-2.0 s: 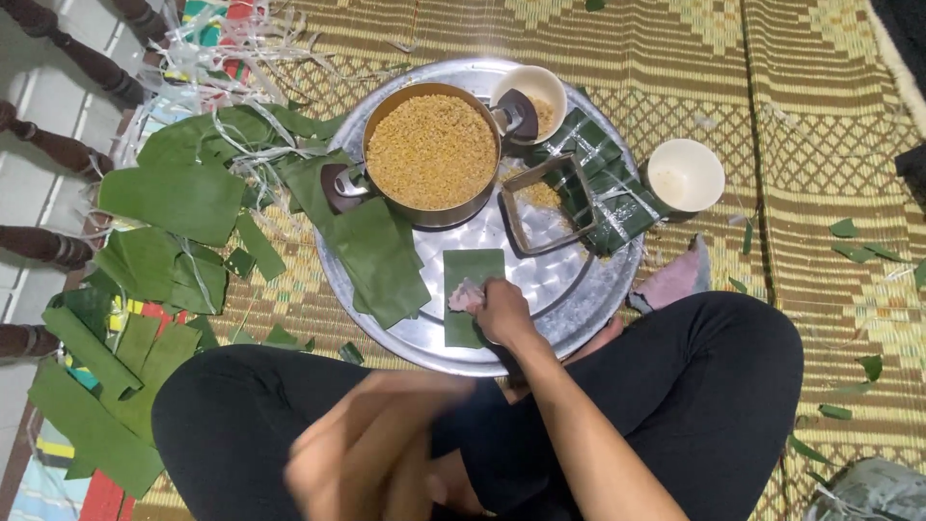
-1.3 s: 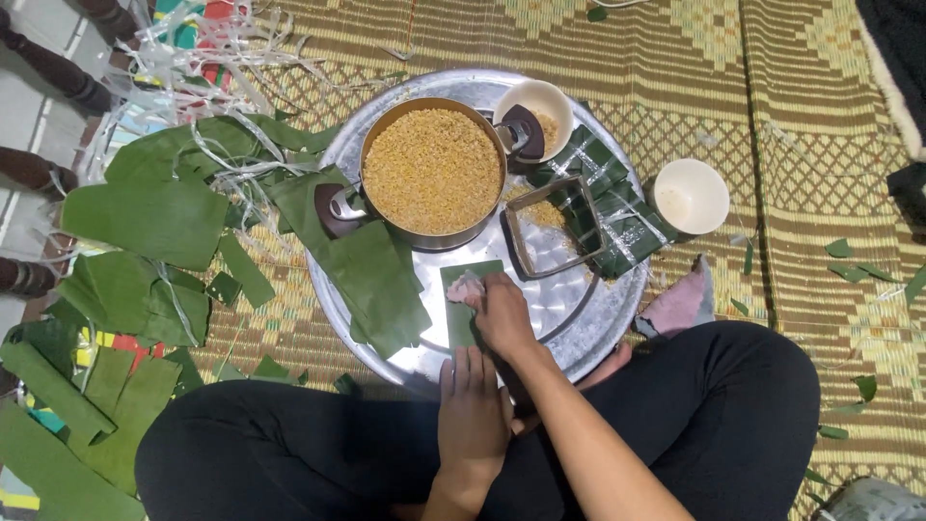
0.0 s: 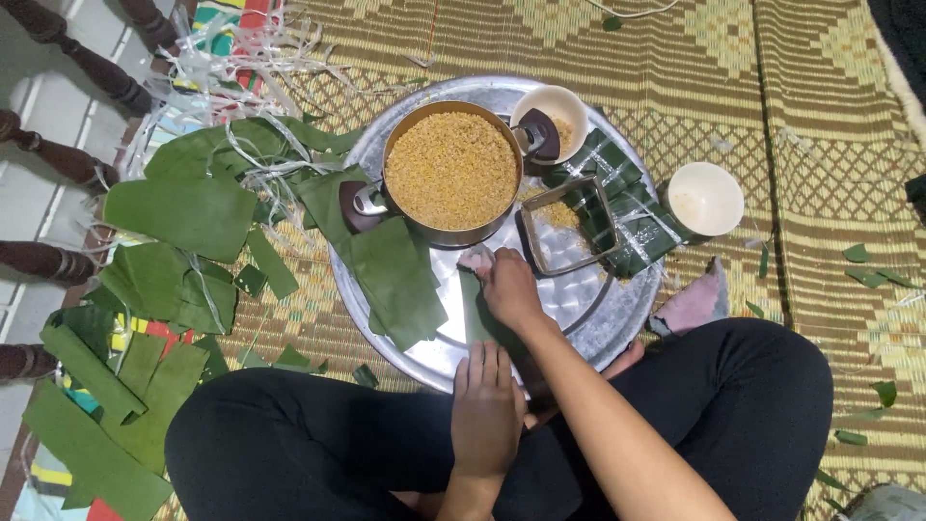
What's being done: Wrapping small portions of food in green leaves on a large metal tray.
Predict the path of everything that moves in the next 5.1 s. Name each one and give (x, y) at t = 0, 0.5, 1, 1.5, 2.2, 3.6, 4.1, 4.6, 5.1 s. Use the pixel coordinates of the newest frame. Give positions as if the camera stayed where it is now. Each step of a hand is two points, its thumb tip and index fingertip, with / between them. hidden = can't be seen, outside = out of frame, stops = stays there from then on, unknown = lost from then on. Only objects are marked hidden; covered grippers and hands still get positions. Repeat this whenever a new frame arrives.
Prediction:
small pink and grey wiping cloth: (476, 260) (540, 348) (591, 340) (595, 335) (509, 327) (517, 292) (509, 299) (496, 307) (492, 278)
small rectangular green leaf piece: (488, 311) (498, 314) (520, 324) (531, 317) (502, 333) (492, 326) (491, 327) (498, 326) (490, 324)
left hand: (512, 389)/(500, 350) (508, 394)/(509, 362) (509, 330)/(516, 295) (537, 360)/(515, 325) (536, 401)/(510, 352) (528, 398)/(510, 353) (523, 398)/(508, 362) (527, 394)/(520, 357) (532, 402)/(514, 359)
right hand: (484, 271)/(493, 268) (571, 326)/(559, 324) (595, 315)/(595, 320) (597, 312)/(595, 317) (525, 344)/(520, 332) (532, 321)/(538, 299) (523, 326)/(525, 309) (514, 322)/(517, 308) (505, 298)/(509, 290)

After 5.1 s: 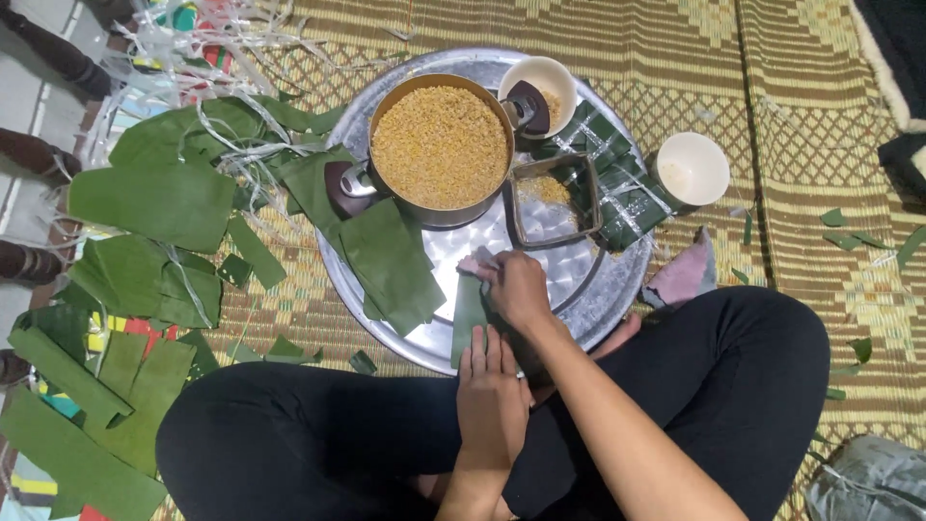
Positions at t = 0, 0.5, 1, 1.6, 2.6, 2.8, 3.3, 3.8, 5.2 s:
small pink and grey wiping cloth: (477, 265) (462, 260) (466, 292) (467, 267) (504, 346) (508, 341) (526, 348) (519, 368) (467, 296)
small rectangular green leaf piece: (479, 313) (475, 313) (484, 318) (482, 309) (500, 316) (500, 316) (500, 316) (500, 316) (490, 309)
left hand: (523, 388)/(504, 346) (516, 384)/(506, 340) (522, 384)/(515, 346) (518, 378)/(510, 347) (488, 339)/(485, 329) (472, 336)/(476, 323) (470, 332)/(453, 314) (500, 358)/(510, 344) (524, 387)/(505, 351)
right hand: (492, 285)/(496, 276) (480, 279)/(478, 266) (484, 302)/(479, 291) (480, 289)/(483, 279) (518, 316)/(503, 323) (535, 320)/(526, 314) (558, 318)/(539, 318) (532, 341)/(532, 310) (483, 308)/(486, 300)

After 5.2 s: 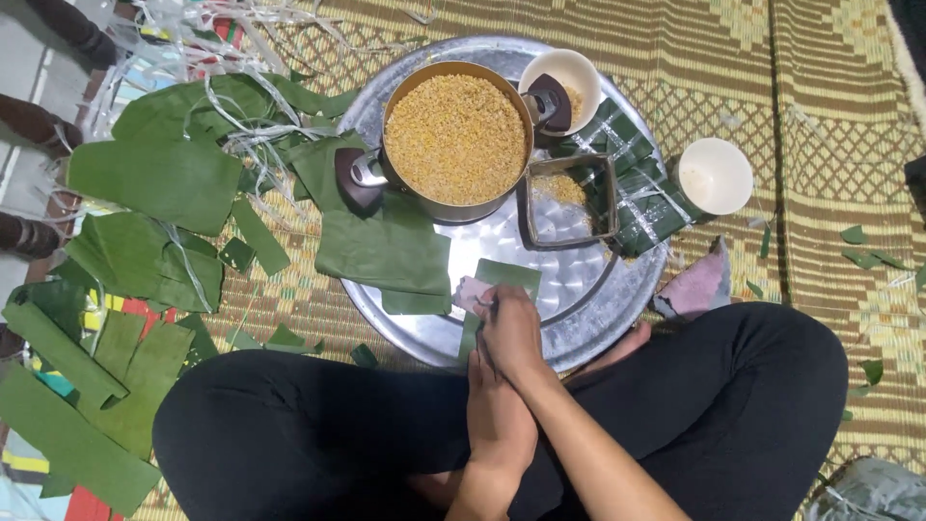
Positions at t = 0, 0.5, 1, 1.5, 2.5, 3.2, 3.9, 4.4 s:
small pink and grey wiping cloth: (473, 297) (474, 254) (502, 282) (529, 297) (577, 287) (522, 264) (551, 261) (577, 302)
small rectangular green leaf piece: (498, 310) (502, 314) (502, 315) (516, 324) (544, 310) (498, 321) (512, 314) (532, 328)
left hand: (527, 389)/(509, 353) (530, 386)/(521, 347) (527, 377)/(509, 337) (535, 377)/(509, 352) (523, 364)/(501, 322) (522, 374)/(493, 338) (523, 374)/(502, 342) (516, 373)/(513, 359)
right hand: (488, 309)/(491, 302) (485, 267)/(491, 262) (512, 288)/(517, 282) (552, 283)/(531, 282) (569, 304)/(578, 284) (538, 285)/(531, 273) (566, 272)/(564, 265) (599, 281)/(578, 267)

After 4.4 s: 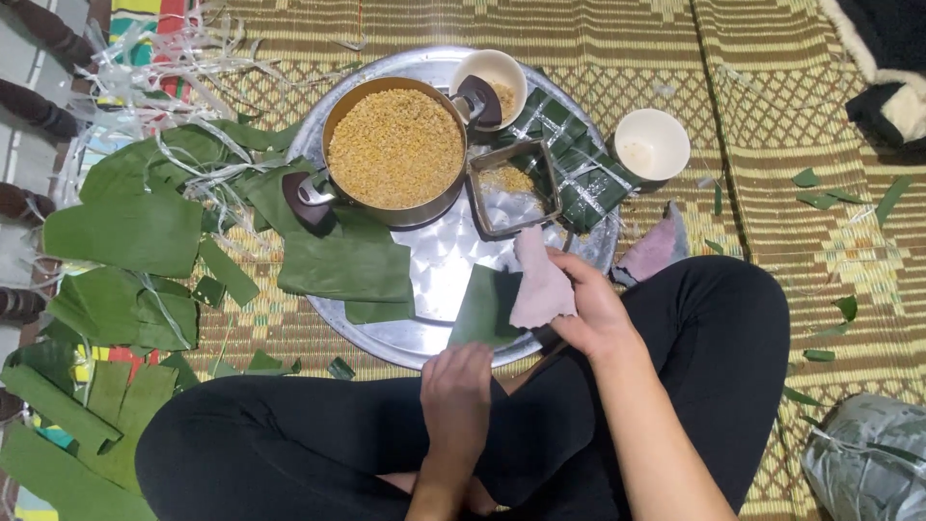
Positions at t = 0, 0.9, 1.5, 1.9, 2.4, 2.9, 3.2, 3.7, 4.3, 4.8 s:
small pink and grey wiping cloth: (540, 284) (458, 302) (461, 299) (469, 279) (452, 276) (447, 263) (435, 284) (433, 295) (437, 301) (428, 301)
small rectangular green leaf piece: (486, 313) (455, 302) (458, 296) (458, 305) (451, 305) (447, 307) (446, 297) stops
left hand: (490, 359)/(486, 347) (499, 370)/(470, 334) (500, 375)/(474, 336) (505, 371)/(475, 339) (502, 372)/(474, 339) (502, 370)/(469, 344) (497, 373)/(465, 344) stops
right hand: (557, 260)/(536, 250) (477, 314)/(463, 302) (483, 312)/(475, 302) (483, 300)/(476, 292) (468, 298)/(460, 291) (464, 282)/(463, 272) (456, 299)/(452, 289) (450, 307)/(449, 294) (451, 311)/(454, 302) (443, 314)/(447, 306)

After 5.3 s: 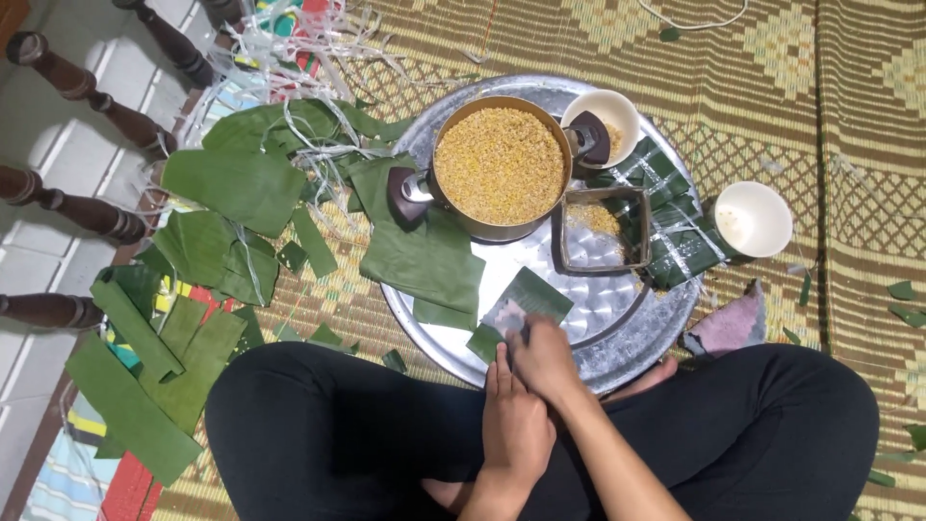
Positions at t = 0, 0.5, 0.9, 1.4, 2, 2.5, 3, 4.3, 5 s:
small pink and grey wiping cloth: (506, 318) (515, 275) (511, 295) (511, 298) (510, 298) (510, 298) (511, 281) (501, 313) (506, 320)
right hand: (513, 330)/(524, 319) (521, 289)/(532, 292) (516, 312)/(527, 317) (514, 313)/(527, 312) (513, 317)/(526, 312) (515, 316)/(527, 311) (516, 303)/(530, 299) (511, 330)/(517, 326) (510, 334)/(520, 327)

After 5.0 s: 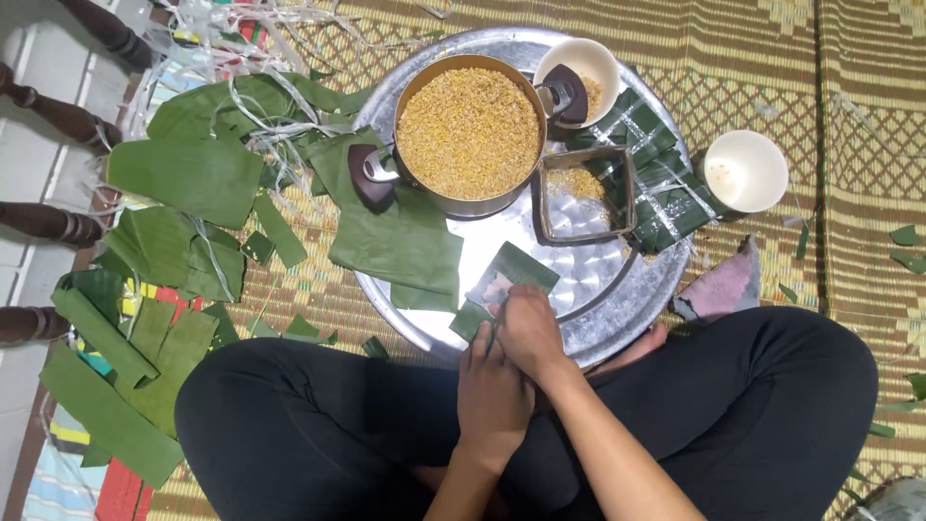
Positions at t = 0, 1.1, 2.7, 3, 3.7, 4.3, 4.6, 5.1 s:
small pink and grey wiping cloth: (493, 294) (503, 298) (510, 262) (509, 263) (511, 262) (512, 250) (504, 293) (512, 301)
small rectangular green leaf piece: (502, 295) (507, 298) (504, 315) (504, 316) (506, 317) (507, 314) (513, 298) (515, 303)
right hand: (499, 308)/(509, 300) (505, 315)/(519, 314) (506, 278)/(523, 275) (506, 279)/(522, 276) (509, 279)/(525, 275) (514, 266)/(529, 260) (511, 305)/(519, 296) (516, 319)/(527, 312)

